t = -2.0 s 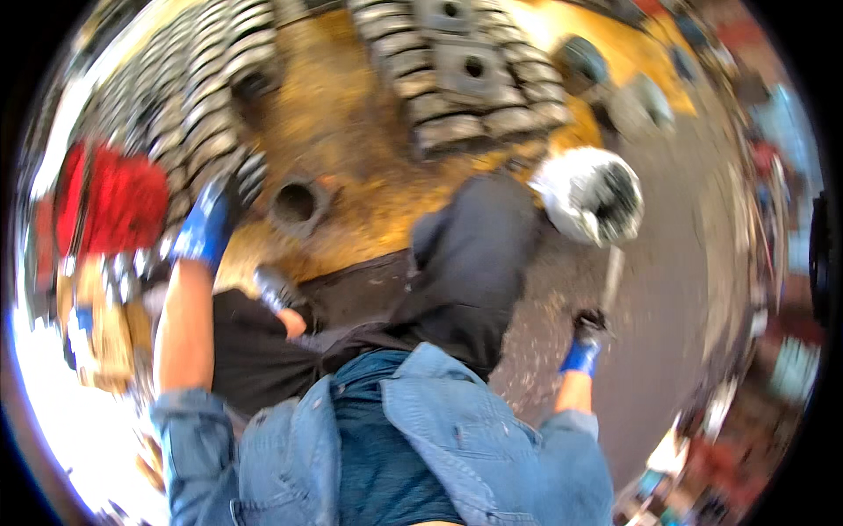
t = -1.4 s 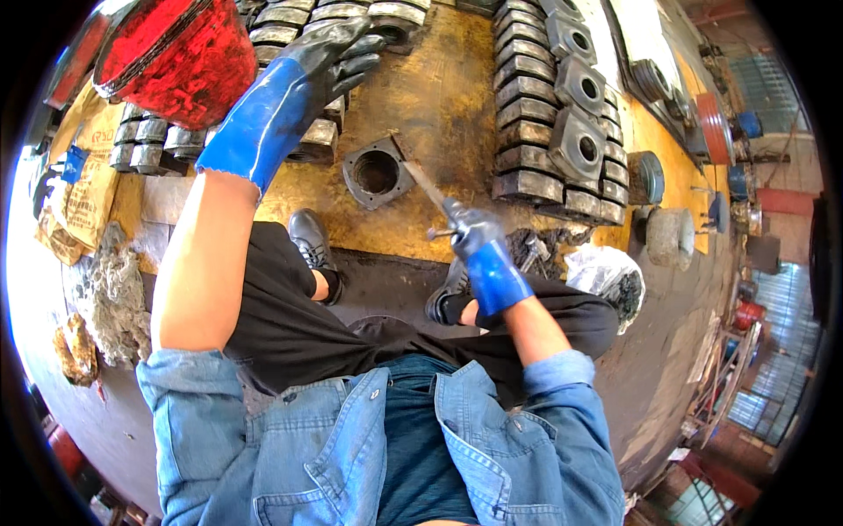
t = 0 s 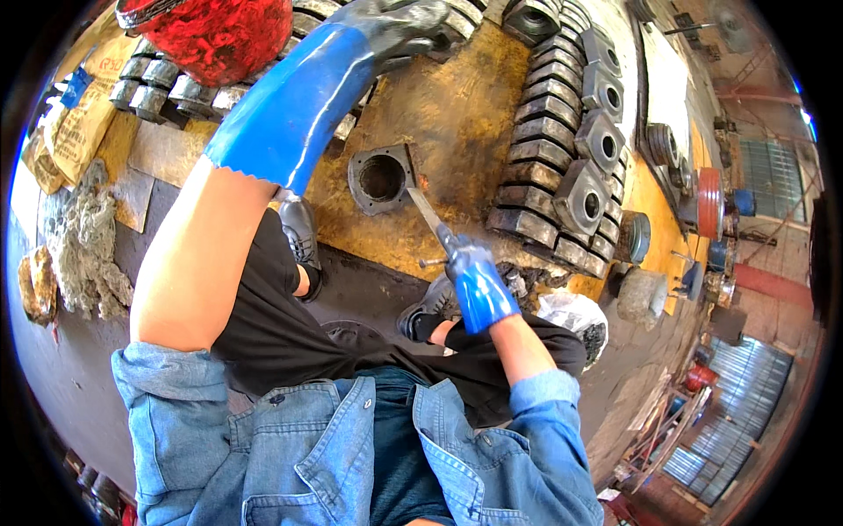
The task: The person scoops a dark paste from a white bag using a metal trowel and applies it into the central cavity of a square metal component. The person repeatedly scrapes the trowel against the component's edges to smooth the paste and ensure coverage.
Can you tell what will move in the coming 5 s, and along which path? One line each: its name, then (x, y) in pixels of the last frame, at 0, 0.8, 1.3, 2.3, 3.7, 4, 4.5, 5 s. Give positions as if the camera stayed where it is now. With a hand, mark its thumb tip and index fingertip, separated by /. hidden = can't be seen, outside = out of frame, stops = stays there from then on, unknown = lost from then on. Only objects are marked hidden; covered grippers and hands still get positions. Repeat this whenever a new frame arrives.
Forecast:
flat metal trowel blade: (429, 214) (436, 208) (423, 207) (419, 213) (409, 205) (420, 205) (416, 220) (408, 221)
long steel bolt: (433, 262) (433, 253) (429, 266) hidden hidden (422, 244) (404, 261) (390, 265)
left hand: (447, 26)/(444, 17) (409, 120)/(391, 113) (360, 225)/(352, 212) (343, 192)/(335, 190) (348, 190)/(338, 188) (346, 185)/(351, 199) (341, 190)/(347, 198) (379, 81)/(391, 68)
right hand: (455, 253)/(441, 225) (451, 238)/(446, 222) (448, 242)/(449, 235) (436, 252)/(434, 240) (417, 239)/(423, 234) (441, 242)/(432, 221) (432, 252)/(425, 235) (415, 253)/(414, 236)

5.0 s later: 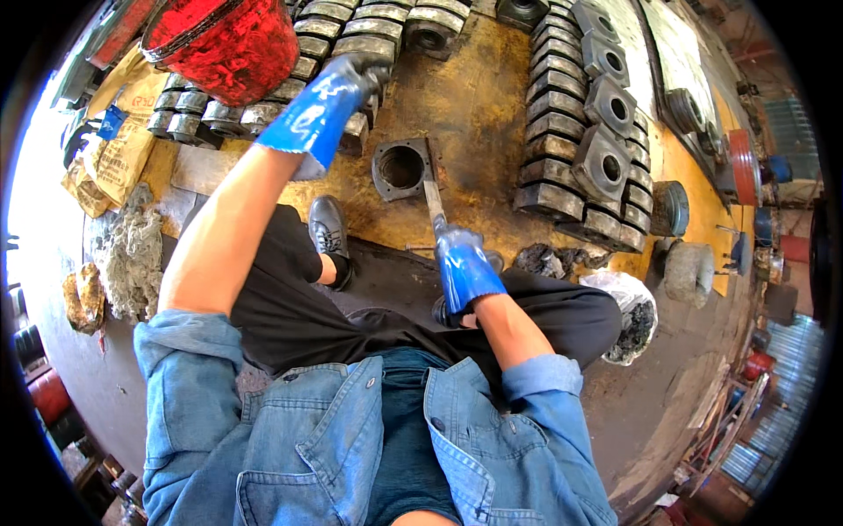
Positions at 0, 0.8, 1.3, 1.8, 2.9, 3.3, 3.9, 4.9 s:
flat metal trowel blade: (435, 206) (407, 218) (381, 185) (382, 183) (428, 182) (430, 169) (447, 192) (439, 191)
long steel bolt: (420, 250) (419, 274) (376, 229) (373, 233) (413, 223) (413, 209) hidden (419, 234)
right hand: (443, 235)/(442, 220) (439, 251)/(425, 232) (402, 219)/(398, 211) (388, 210)/(394, 209) (430, 200)/(437, 204) (437, 204)/(437, 195) (454, 229)/(453, 215) (445, 223)/(446, 215)

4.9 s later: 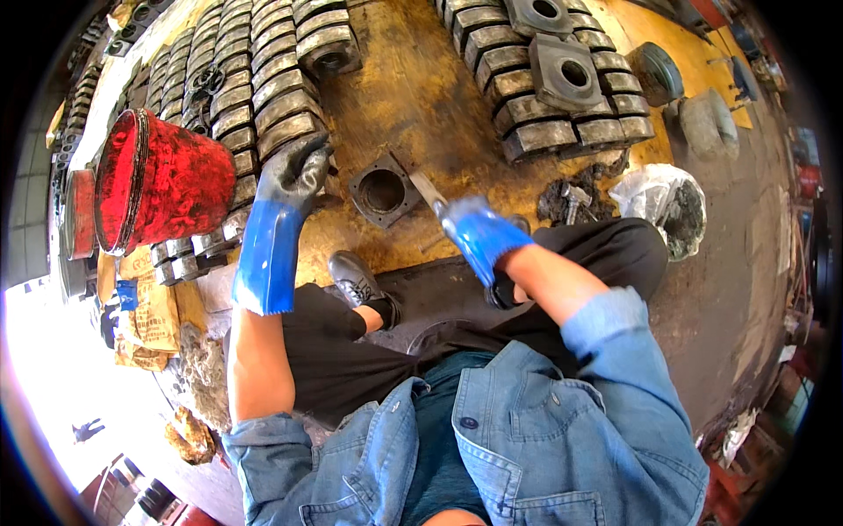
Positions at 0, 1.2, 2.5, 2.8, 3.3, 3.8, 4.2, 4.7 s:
flat metal trowel blade: (429, 193) (421, 183) (436, 179) (426, 182) (444, 158) (429, 174) (428, 167) (424, 163)
long steel bolt: (433, 243) (413, 232) (436, 169) (430, 172) (449, 151) (415, 164) (429, 161) (422, 153)
left hand: (323, 157)/(326, 138) (340, 171)/(337, 154) (370, 220)/(374, 224) (366, 222)/(371, 229) (367, 219)/(373, 223) (364, 220)/(371, 224) (365, 218)/(373, 221) (371, 215)/(378, 217)
right hand: (451, 221)/(449, 211) (434, 210)/(434, 199) (459, 181)/(463, 181) (449, 179)/(448, 182) (468, 153)/(461, 160) (443, 160)/(447, 166) (448, 162)/(446, 166) (437, 167)/(441, 169)

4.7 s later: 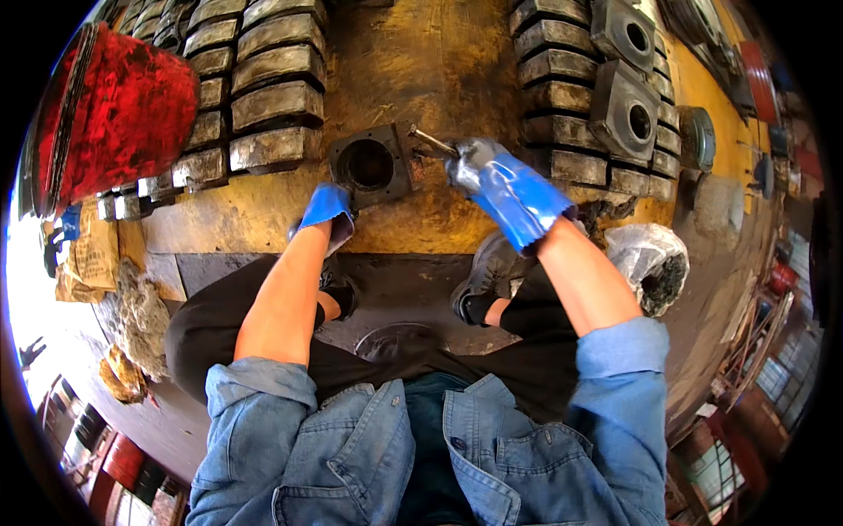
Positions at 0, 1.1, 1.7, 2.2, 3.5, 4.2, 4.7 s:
flat metal trowel blade: (432, 154) (434, 144) (406, 164) (399, 176) (380, 168) stops
long steel bolt: (433, 141) (450, 129) (408, 148) (396, 173) (380, 152) (350, 194) (405, 111)
left hand: (347, 184)/(354, 189) (360, 197)/(356, 195) (363, 198)/(355, 194) (366, 194)/(356, 188) (363, 200)/(355, 191) (347, 197)/(346, 203) (360, 194)/(359, 197)
right hand: (446, 164)/(449, 166) (467, 155)/(467, 155) (429, 157)/(429, 157) (417, 172)/(417, 172) (404, 166)/(415, 167) (379, 184)/(368, 181) (402, 154)/(407, 166)

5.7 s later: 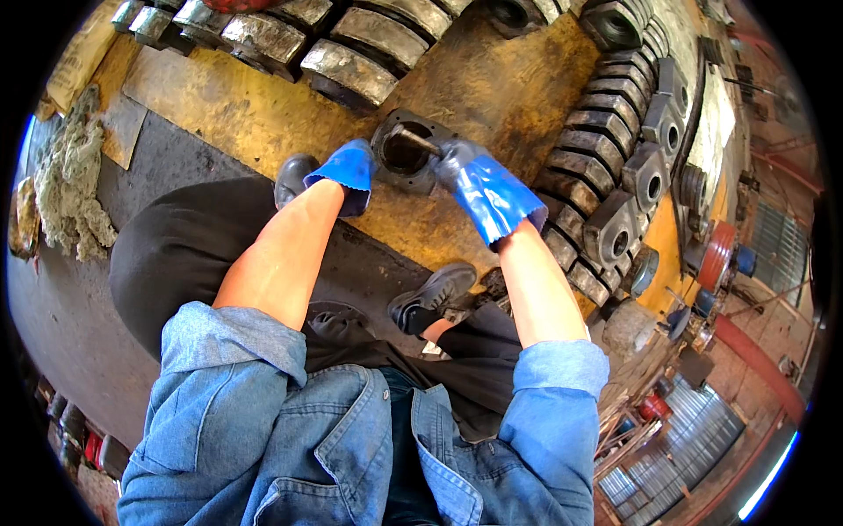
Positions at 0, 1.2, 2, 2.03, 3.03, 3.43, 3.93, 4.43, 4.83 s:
flat metal trowel blade: (424, 155) hidden (428, 188) (428, 187) (655, 342) (561, 403) (539, 400) (551, 411) (526, 403)
long steel bolt: (418, 139) (424, 153) (465, 209) (465, 212) (654, 395) (575, 385) (499, 370) (517, 417) (482, 405)
left hand: (369, 159)/(368, 164) (372, 167)/(367, 162) (361, 174)/(356, 172) (355, 174)/(351, 172) (375, 158)/(376, 162) (357, 141)/(355, 144) (348, 143)/(345, 144) (354, 159)/(349, 160) (368, 170)/(363, 173)
right hand: (442, 158)/(433, 158) (454, 166)/(442, 157) (423, 201)/(412, 198) (420, 201)/(409, 197) (642, 380)/(631, 363) (534, 393)/(541, 387) (502, 387)/(510, 379) (520, 402)/(523, 391) (485, 396)/(488, 387)

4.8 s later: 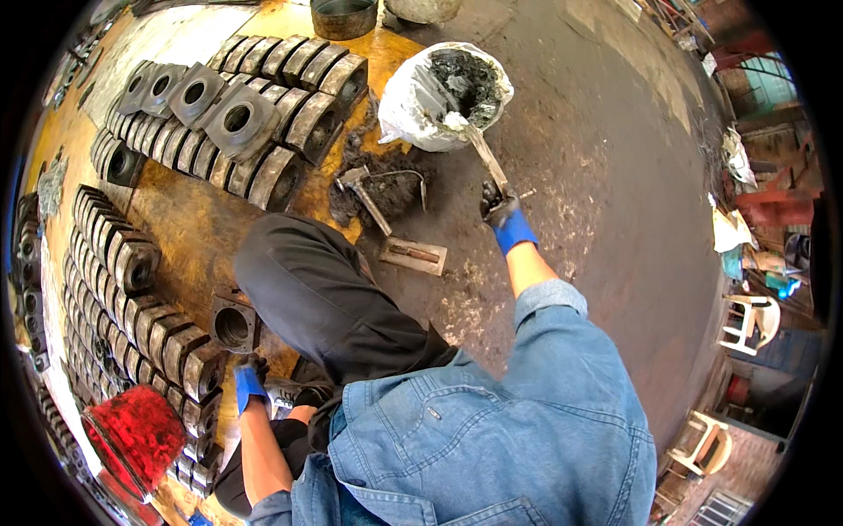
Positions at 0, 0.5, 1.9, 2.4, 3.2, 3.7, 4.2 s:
flat metal trowel blade: (487, 158) (495, 137) (357, 183) stops
bent metal rod: (418, 174) (418, 174) (418, 174) (417, 175) (308, 215) (231, 252) (271, 250)
left hand: (252, 355)/(255, 357) (251, 349)/(254, 350) (255, 365)/(257, 363) (257, 358)/(263, 356) (277, 349)/(272, 353) (271, 337)/(276, 339) (248, 348)/(251, 345)
right hand: (511, 190)/(497, 188) (511, 157)/(501, 150) (430, 198)/(442, 204) (445, 213)/(451, 202) (466, 95)/(486, 99) (256, 243)/(267, 235) (300, 250)/(304, 248)

